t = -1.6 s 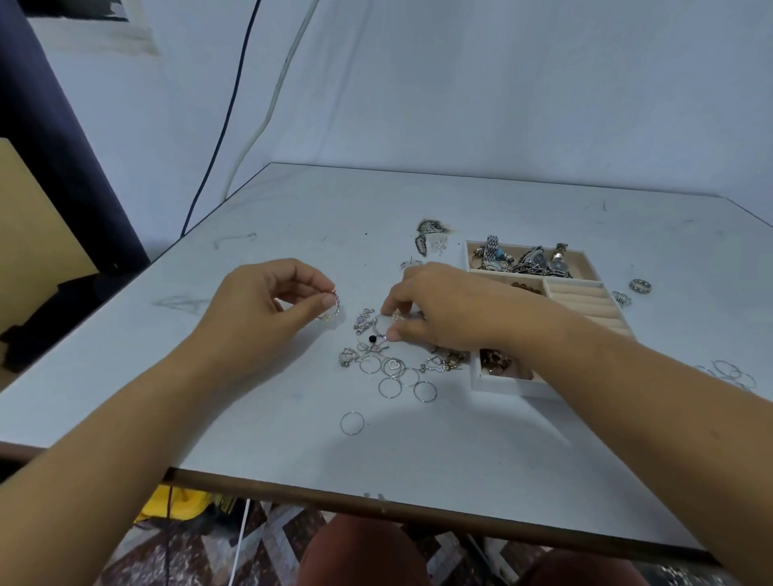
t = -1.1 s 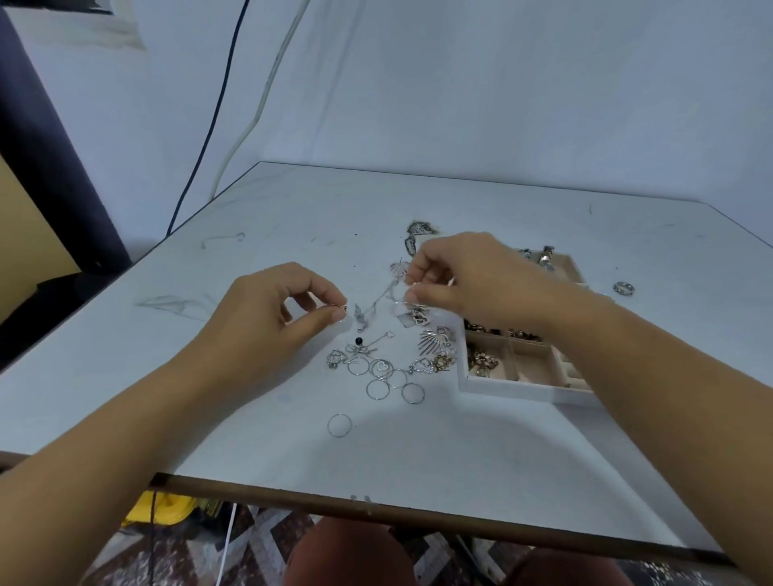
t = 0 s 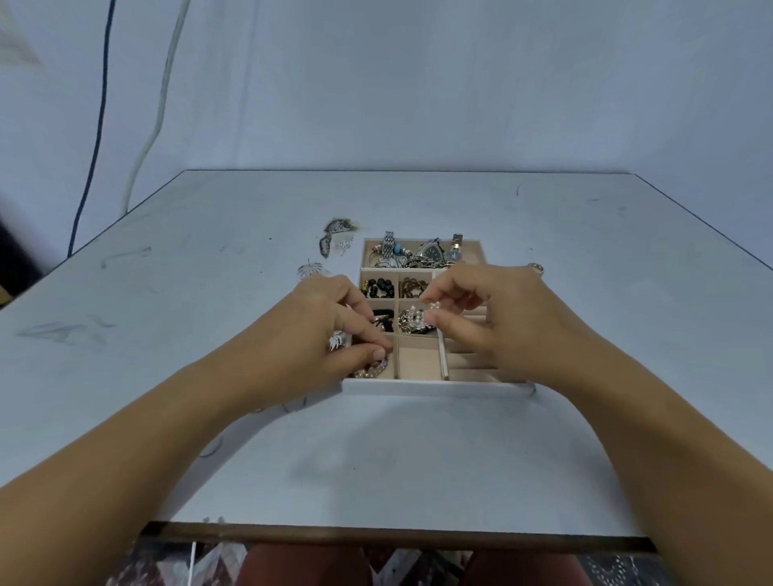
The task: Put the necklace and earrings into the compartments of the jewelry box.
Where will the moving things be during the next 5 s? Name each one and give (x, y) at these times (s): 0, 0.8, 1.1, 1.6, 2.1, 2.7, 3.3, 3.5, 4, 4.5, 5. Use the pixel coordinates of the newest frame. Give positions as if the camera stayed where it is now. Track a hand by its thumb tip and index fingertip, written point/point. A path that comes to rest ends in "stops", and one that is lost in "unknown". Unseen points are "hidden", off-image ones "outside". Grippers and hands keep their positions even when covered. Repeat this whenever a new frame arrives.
small silver hoop earring: (429, 312) (376, 346) (371, 359) hidden hidden hidden hidden hidden hidden hidden hidden
silver fan-shaped earring: (339, 342) (339, 342) (339, 342) (339, 342) (322, 339) (424, 303) (446, 285) (449, 289) (465, 319) (463, 324) (425, 347)
silver fan-shaped earring: (310, 269) (310, 269) (310, 269) (310, 269) (310, 269) (313, 274) (315, 262) (357, 291) (415, 344) (413, 368) (413, 368)
left hand: (387, 352)/(396, 346) (316, 354)/(323, 308) (317, 353)/(323, 309) (298, 334)/(308, 294) (286, 331)/(296, 300) (311, 258)/(311, 243) (318, 239)/(318, 248) (363, 271)/(360, 273) (410, 338)/(424, 322) (417, 331)/(427, 320) (345, 345)/(358, 307)
right hand: (424, 313)/(421, 301) (375, 346)/(372, 339) (374, 350)/(377, 361) (329, 313)/(330, 308) (316, 316)/(326, 325) (431, 295)/(430, 297) (453, 277)/(444, 272) (459, 284)/(450, 280) (477, 314)/(470, 310) (473, 318)/(468, 315) (435, 335)/(427, 331)

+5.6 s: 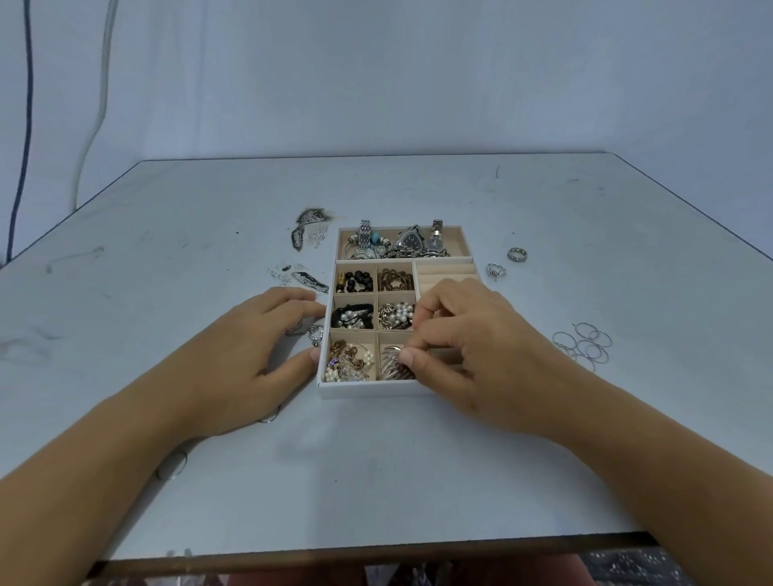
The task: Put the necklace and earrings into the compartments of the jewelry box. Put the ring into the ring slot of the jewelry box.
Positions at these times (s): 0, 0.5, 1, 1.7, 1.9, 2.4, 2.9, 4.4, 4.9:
ornate silver ring: (495, 272) (495, 272) (500, 271) (489, 223) (469, 229) (437, 228) (437, 248) (433, 268) (433, 268)
wide patterned silver ring: (517, 255) (517, 255) (517, 255) (517, 255) (519, 253) (519, 237) (509, 248) (487, 230) (459, 250)
left hand: (319, 346)/(334, 304) (358, 281)/(369, 252) (506, 258)/(505, 256) (493, 222)/(491, 225) (475, 228)/(465, 239) (444, 224)/(439, 224) (439, 246)/(444, 248) (407, 299)/(393, 238) (409, 315)/(390, 242)
right hand: (403, 351)/(410, 364) (515, 255)/(508, 245) (523, 262)/(517, 238) (518, 249)/(516, 228) (510, 252)/(509, 247) (520, 237)/(508, 224) (511, 241)/(505, 238) (494, 228)/(476, 215) (462, 247)/(451, 237)

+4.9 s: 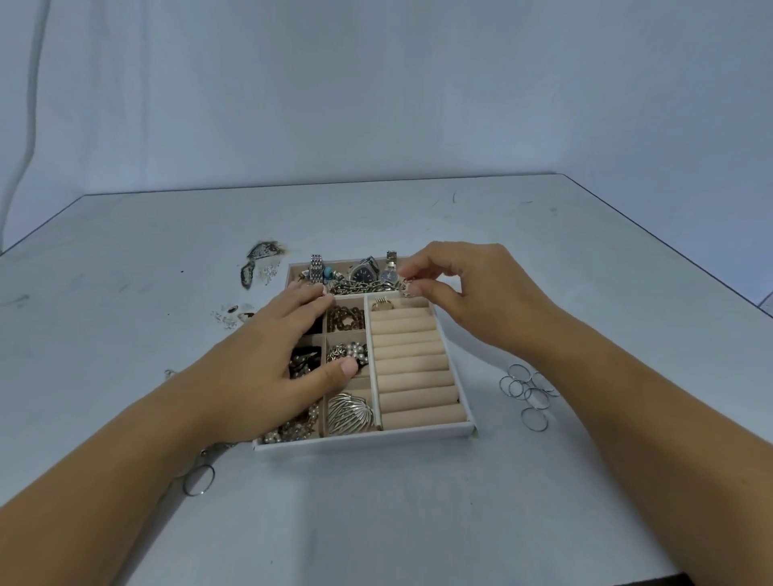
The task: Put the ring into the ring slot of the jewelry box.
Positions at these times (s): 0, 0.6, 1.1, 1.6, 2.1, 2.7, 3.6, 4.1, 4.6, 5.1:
wide patterned silver ring: (407, 286) (402, 305) stops
thin silver ring: hidden hidden hidden hidden (546, 361) (546, 361) (544, 357) (401, 298) (390, 310) (392, 317)
thin silver ring: hidden hidden hidden hidden hidden (558, 363) (578, 337) (505, 296) (441, 292) (423, 303)
left hand: (353, 362)/(337, 281) (354, 362)/(337, 282) (358, 359)/(341, 281) (517, 360)/(514, 323) (538, 357)/(539, 334) (541, 360)/(540, 335) (548, 362)/(536, 348) (393, 294)/(401, 289) (393, 305)/(395, 303) (392, 311)/(397, 311)
right hand: (412, 283)/(400, 272) (406, 300)/(400, 300) (466, 285)/(442, 286) (546, 362)/(535, 350) (554, 365)/(559, 360) (554, 366)/(552, 351) (572, 331)/(580, 329) (505, 288)/(506, 289) (444, 283)/(441, 282) (427, 297)/(421, 297)

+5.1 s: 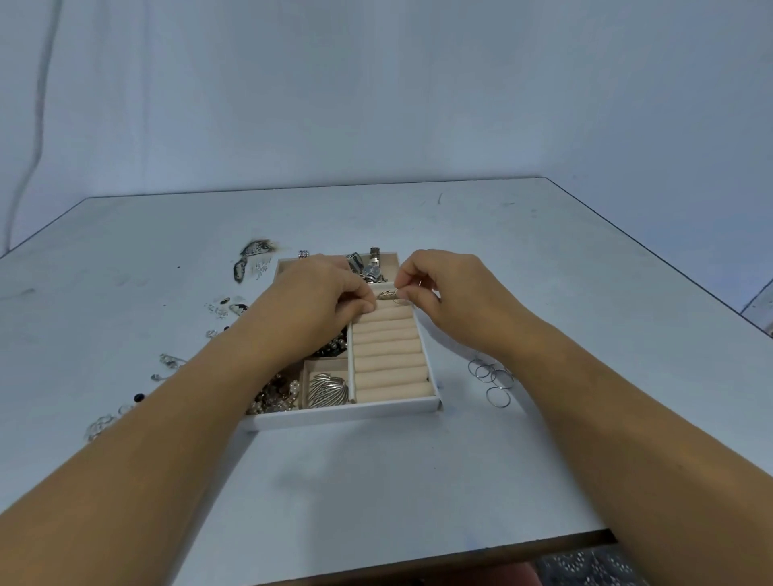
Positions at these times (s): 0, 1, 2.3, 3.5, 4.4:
thin silver ring: (400, 292) (385, 302) hidden hidden hidden
thin silver ring: (486, 357) (486, 357) (486, 357) (477, 324) (363, 302)
thin silver ring: hidden hidden (523, 367) (509, 331) (402, 279)
left hand: (371, 301)/(376, 301) (353, 367)/(342, 287) (505, 365)/(501, 327) (476, 316)/(470, 324) (356, 296)/(357, 304)
right hand: (403, 287)/(398, 287) (390, 297)/(382, 299) (511, 371)/(519, 359) (515, 326)/(509, 320) (410, 276)/(398, 276)

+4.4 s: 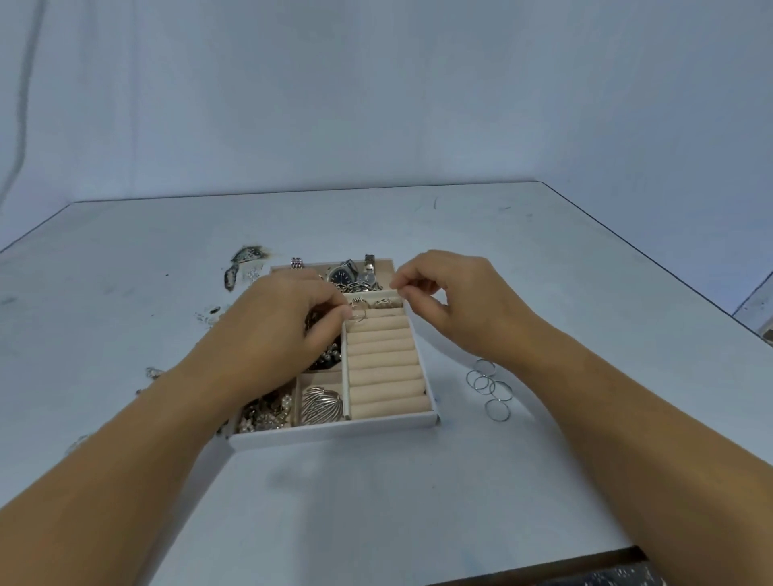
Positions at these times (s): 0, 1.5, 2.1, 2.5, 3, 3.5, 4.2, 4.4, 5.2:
thin silver ring: (358, 312) (360, 329) stops
thin silver ring: (397, 289) (387, 325) (389, 331) hidden hidden hidden hidden hidden hidden
thin silver ring: (477, 379) (477, 379) (477, 379) (477, 379) (488, 379) (486, 377) (359, 324) (355, 333) (367, 333)
thin silver ring: (486, 367) (486, 367) (486, 367) (484, 367) (506, 347) (515, 340) (452, 334) (420, 311) (400, 322)
left hand: (351, 307)/(351, 314) (352, 390)/(348, 296) (363, 382)/(363, 298) (473, 370)/(468, 342) (503, 380)/(501, 363) (499, 380)/(499, 366) (359, 322)/(367, 315) (359, 329)/(363, 321) (372, 333)/(370, 324)
right hand: (405, 285)/(393, 285) (391, 317)/(382, 319) (469, 332)/(460, 326) (481, 376)/(475, 363) (501, 349)/(510, 340) (509, 336)/(513, 331) (448, 327)/(451, 326) (418, 301)/(417, 305) (399, 315)/(399, 314)

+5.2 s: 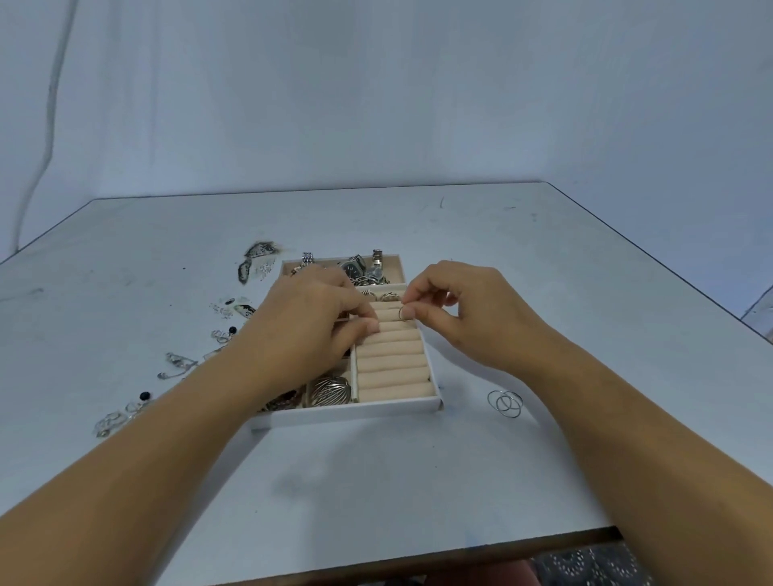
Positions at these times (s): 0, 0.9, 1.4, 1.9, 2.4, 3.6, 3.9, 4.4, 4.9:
thin silver ring: (406, 313) (391, 328) (400, 328) (400, 328) (400, 328) (400, 328) (400, 328) hidden hidden
thin silver ring: (508, 407) (508, 407) (508, 407) (508, 407) (509, 390) (360, 329) (371, 333) (367, 341) (367, 341)
thin silver ring: (512, 400) (512, 400) (513, 386) (513, 373) (510, 333) (402, 304) (408, 309) (404, 322) (393, 335)
left hand: (379, 323)/(377, 315) (360, 378)/(348, 299) (390, 373)/(380, 293) (507, 407)/(495, 340) (532, 398)/(519, 375) (361, 322)/(364, 322) (372, 335)/(374, 331) (364, 336)/(371, 301) (356, 378)/(345, 300)
right hand: (406, 307)/(406, 305) (388, 320)/(381, 321) (498, 395)/(487, 373) (506, 375)/(513, 371) (506, 334)/(515, 334) (401, 300)/(401, 302) (407, 303)/(408, 302) (401, 318)/(402, 315) (389, 329)/(387, 328)

